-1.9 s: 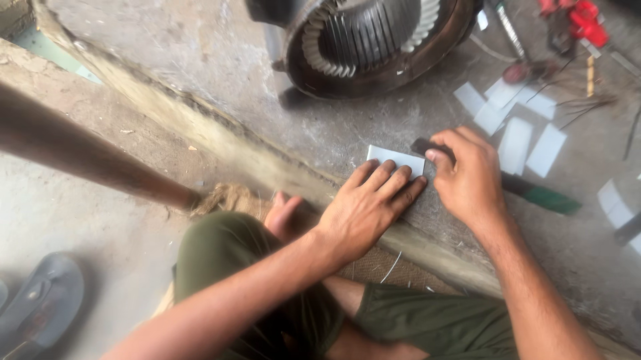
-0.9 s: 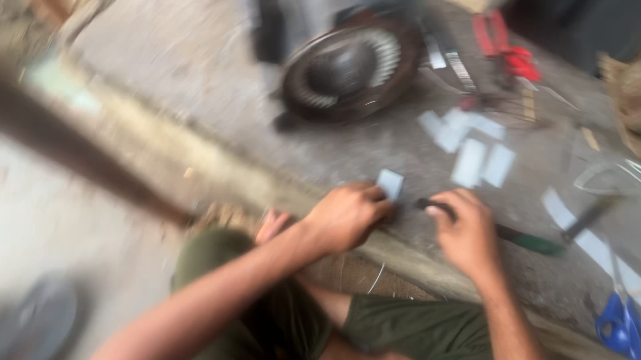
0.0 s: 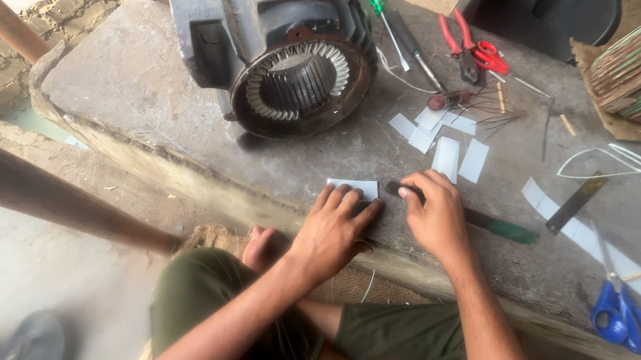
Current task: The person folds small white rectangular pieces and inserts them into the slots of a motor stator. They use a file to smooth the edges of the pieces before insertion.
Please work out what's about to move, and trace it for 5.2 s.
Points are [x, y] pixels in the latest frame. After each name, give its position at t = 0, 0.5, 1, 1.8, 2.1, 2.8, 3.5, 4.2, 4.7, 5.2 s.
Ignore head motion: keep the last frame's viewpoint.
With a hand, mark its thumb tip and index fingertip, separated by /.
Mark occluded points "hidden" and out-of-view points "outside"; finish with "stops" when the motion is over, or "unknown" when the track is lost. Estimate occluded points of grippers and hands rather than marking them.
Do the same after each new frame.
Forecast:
dark flat file with green handle: [462, 213] [444, 194] [462, 212] [458, 186] stops
small white rectangular insulation piece: [353, 190] [358, 192] [364, 187] [363, 209] [379, 230] [358, 227] [326, 221] [330, 130] [329, 128] [324, 131]
left hand: [371, 250]/[384, 199] [351, 231]/[381, 200] [352, 234]/[376, 201] [368, 243]/[384, 229] [366, 214]/[364, 192] [331, 214]/[343, 197] [310, 225]/[320, 214] [284, 174]/[286, 161] [278, 176]/[281, 162] [276, 174]/[277, 157]
right hand: [404, 189]/[404, 184] [392, 187]/[384, 178] [406, 203]/[402, 196] [419, 175]/[424, 160] [400, 216]/[395, 208] [370, 210]/[358, 204] [335, 222]/[331, 211] [326, 128]/[332, 126] [322, 116]/[322, 115] [317, 129]/[319, 116]

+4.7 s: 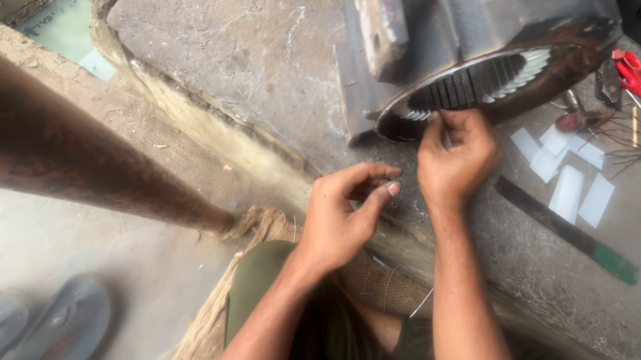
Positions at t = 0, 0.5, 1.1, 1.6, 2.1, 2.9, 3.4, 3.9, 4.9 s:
small white rectangular insulation piece: [444, 133] [441, 137] [437, 129] [435, 126] [435, 121] [433, 112] stops
right hand: [438, 116]/[440, 116] [431, 131]/[441, 118] [433, 136]/[440, 146] [435, 140]/[442, 151] [433, 134]/[438, 144] [420, 160]/[428, 121] [440, 121]/[441, 115] [439, 116]/[440, 117] [434, 120]/[436, 120]

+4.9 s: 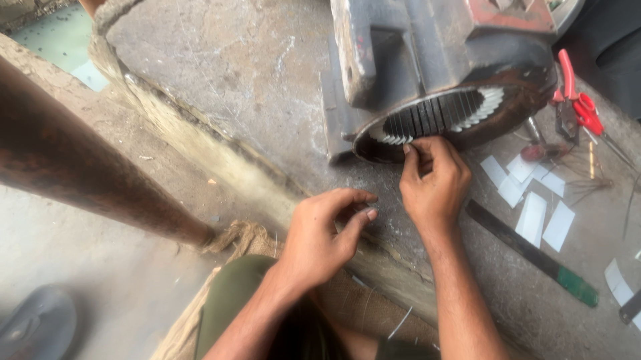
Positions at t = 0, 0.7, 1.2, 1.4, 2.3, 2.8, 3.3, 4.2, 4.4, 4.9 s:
small white rectangular insulation piece: [531, 218] [531, 218] [529, 219] [554, 229] [412, 316] [397, 305] [410, 310] [397, 309] [406, 303] outside
left hand: [371, 214]/[372, 196] [366, 221]/[370, 204] [371, 225]/[374, 212] [387, 239]/[391, 224] [408, 290]/[415, 277] [399, 273]/[407, 263] [410, 285]/[417, 271] [396, 283]/[407, 276] [405, 287]/[412, 282] [466, 355]/[484, 346]
right hand: [410, 148]/[412, 148] [524, 217]/[549, 188] [533, 202]/[548, 192] [557, 221]/[565, 212] [425, 294]/[423, 288] [408, 298]/[416, 285] [419, 288]/[420, 289] [412, 288]/[412, 281] [410, 281]/[414, 276] [483, 346]/[492, 340]

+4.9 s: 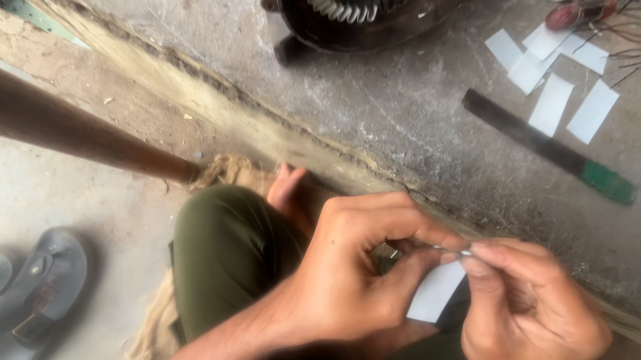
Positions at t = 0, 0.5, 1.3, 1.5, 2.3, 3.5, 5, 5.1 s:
small white rectangular insulation piece: [441, 286] [437, 278] [441, 271] [438, 279] [441, 259] [471, 281] [447, 278] [446, 277]
left hand: [436, 255]/[457, 243] [435, 247]/[450, 231] [441, 246]/[448, 235] [431, 248]/[442, 236] [438, 244]/[449, 224] [451, 286]/[518, 222] [453, 247]/[461, 232] [452, 250]/[464, 234]
right hand: [471, 249]/[482, 241] [471, 244]/[481, 244] [479, 241]/[491, 242] [469, 240]/[477, 243] [472, 231]/[480, 231] [483, 264]/[478, 257] [470, 248]/[481, 251] [471, 253]/[482, 241]

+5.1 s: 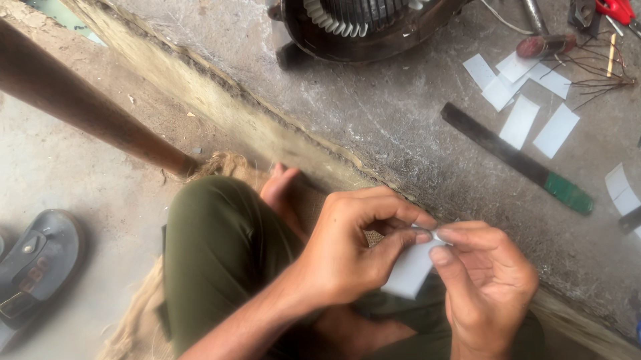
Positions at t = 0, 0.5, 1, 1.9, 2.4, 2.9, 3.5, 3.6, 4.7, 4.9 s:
small white rectangular insulation piece: [413, 265] [411, 268] [418, 262] [415, 252] [407, 202] [423, 206] [443, 217] [442, 217] [377, 131] [369, 120]
left hand: [417, 238]/[428, 223] [419, 240]/[430, 224] [428, 250]/[437, 222] [418, 234]/[424, 215] [411, 197]/[414, 188] [421, 188]/[433, 181] [428, 217]/[445, 200] [429, 217]/[444, 200] [392, 158]/[403, 148] [390, 170]/[401, 163]
right hand: [438, 248]/[448, 236] [440, 245]/[447, 241] [458, 239]/[465, 237] [449, 237]/[458, 237] [416, 200]/[418, 197] [436, 215]/[442, 204] [453, 224]/[464, 223] [453, 226]/[464, 223] [454, 134]/[465, 114] [450, 134]/[462, 114]

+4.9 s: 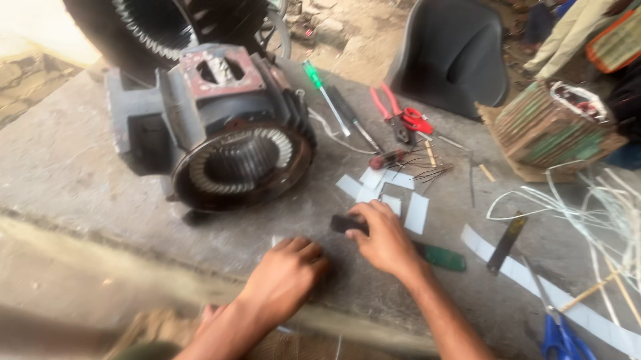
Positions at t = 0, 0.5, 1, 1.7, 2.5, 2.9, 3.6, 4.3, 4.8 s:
dark flat file with green handle: [399, 244] [397, 255] [387, 259] [381, 243] [386, 256] [388, 256] [388, 243] [417, 273] [426, 279]
small white rectangular insulation piece: [280, 243] [296, 254] [299, 257] [305, 254] [304, 255] [304, 253] [305, 257] [302, 256] [307, 263]
left hand: [309, 280]/[317, 271] [327, 311]/[318, 285] [303, 306]/[324, 257] [305, 301]/[327, 258] [295, 299]/[311, 267] [298, 296]/[312, 263] [296, 299]/[315, 265] [306, 299]/[320, 265] [293, 305]/[319, 289]
right hand: [349, 233]/[352, 217] [345, 247]/[343, 239] [338, 256]/[333, 248] [332, 236]/[328, 230] [342, 258]/[335, 252] [343, 256]/[337, 250] [337, 234]/[334, 227] [366, 270]/[365, 262] [376, 274]/[374, 267]

